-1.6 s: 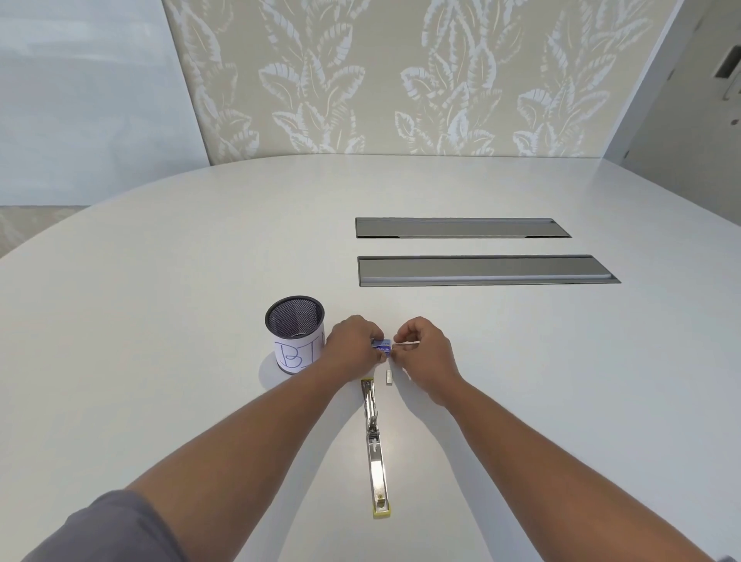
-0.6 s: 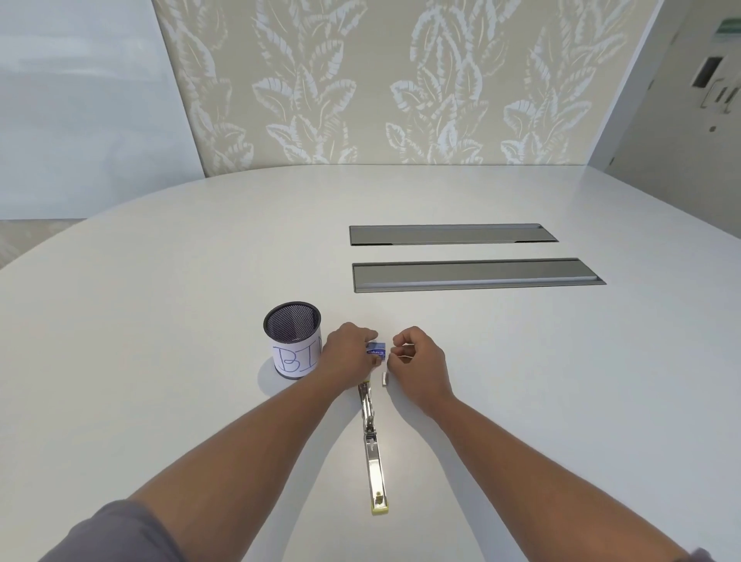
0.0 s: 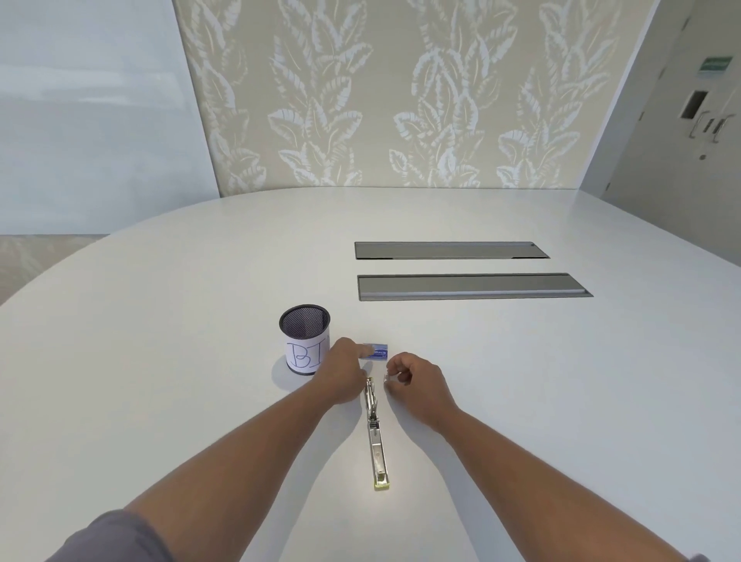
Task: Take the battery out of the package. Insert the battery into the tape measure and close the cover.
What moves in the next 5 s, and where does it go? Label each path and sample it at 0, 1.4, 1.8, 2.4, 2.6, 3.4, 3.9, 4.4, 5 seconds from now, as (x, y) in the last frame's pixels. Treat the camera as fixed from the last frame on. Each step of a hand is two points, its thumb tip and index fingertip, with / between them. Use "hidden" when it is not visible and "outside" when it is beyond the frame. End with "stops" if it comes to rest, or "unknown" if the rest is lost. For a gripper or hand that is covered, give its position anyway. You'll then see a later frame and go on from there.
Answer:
left hand: (364, 368)/(370, 346) (368, 389)/(368, 387) (368, 396)/(372, 394) (365, 402)/(362, 379) (365, 402)/(366, 383) (365, 391)/(366, 382) stops
right hand: (391, 386)/(389, 377) (374, 414)/(372, 406) (374, 417)/(373, 410) (377, 418)/(375, 410) (378, 416)/(376, 410) (380, 416)/(374, 404) (373, 408)/(371, 396) (374, 404)/(370, 404) (374, 404)/(371, 405)

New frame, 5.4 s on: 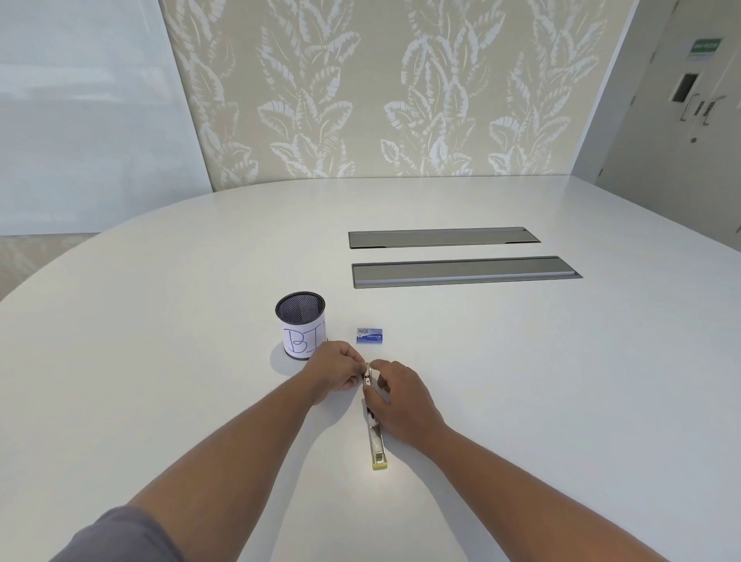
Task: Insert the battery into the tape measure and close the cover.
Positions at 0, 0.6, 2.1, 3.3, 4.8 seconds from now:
metal stapler with yellow tips: (373, 418) (373, 418) (372, 370) (365, 368) (361, 382)
left hand: (362, 372)/(361, 368) (367, 378)/(363, 370) (367, 358)/(358, 349) (361, 357)/(350, 349) (350, 340)/(356, 376)
right hand: (366, 384)/(366, 366) (365, 384)/(373, 357) (376, 385)/(378, 358) (367, 361)/(368, 361) (351, 395)/(378, 402)

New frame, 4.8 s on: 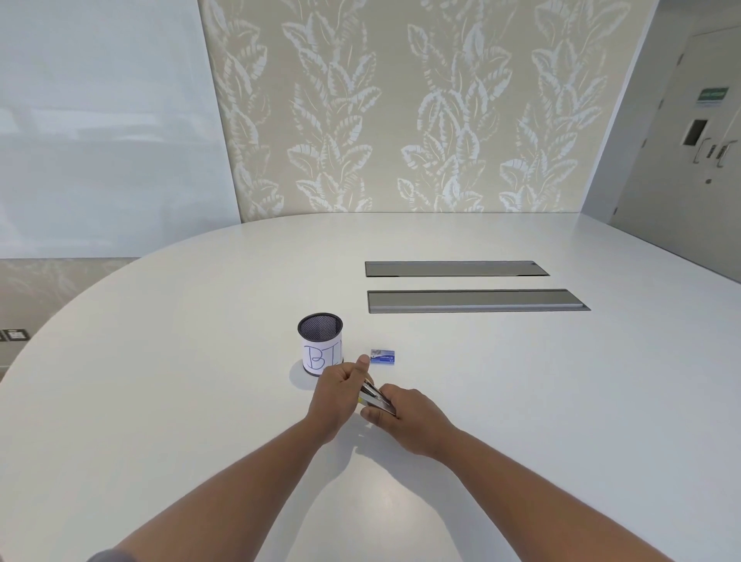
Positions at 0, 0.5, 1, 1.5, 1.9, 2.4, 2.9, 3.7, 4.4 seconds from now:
left hand: (365, 357)/(369, 391) (371, 364)/(365, 399) (373, 371)/(357, 401) (370, 367)/(354, 397) (369, 362)/(354, 392) (368, 363)/(354, 391) (367, 363)/(355, 392) (365, 365)/(357, 394) (364, 411)/(369, 385)
right hand: (364, 408)/(389, 416) (365, 413)/(395, 415) (368, 414)/(394, 418) (369, 407)/(393, 411) (368, 403)/(393, 408) (368, 404)/(391, 409) (369, 406)/(393, 408) (367, 404)/(390, 404) (375, 405)/(386, 399)

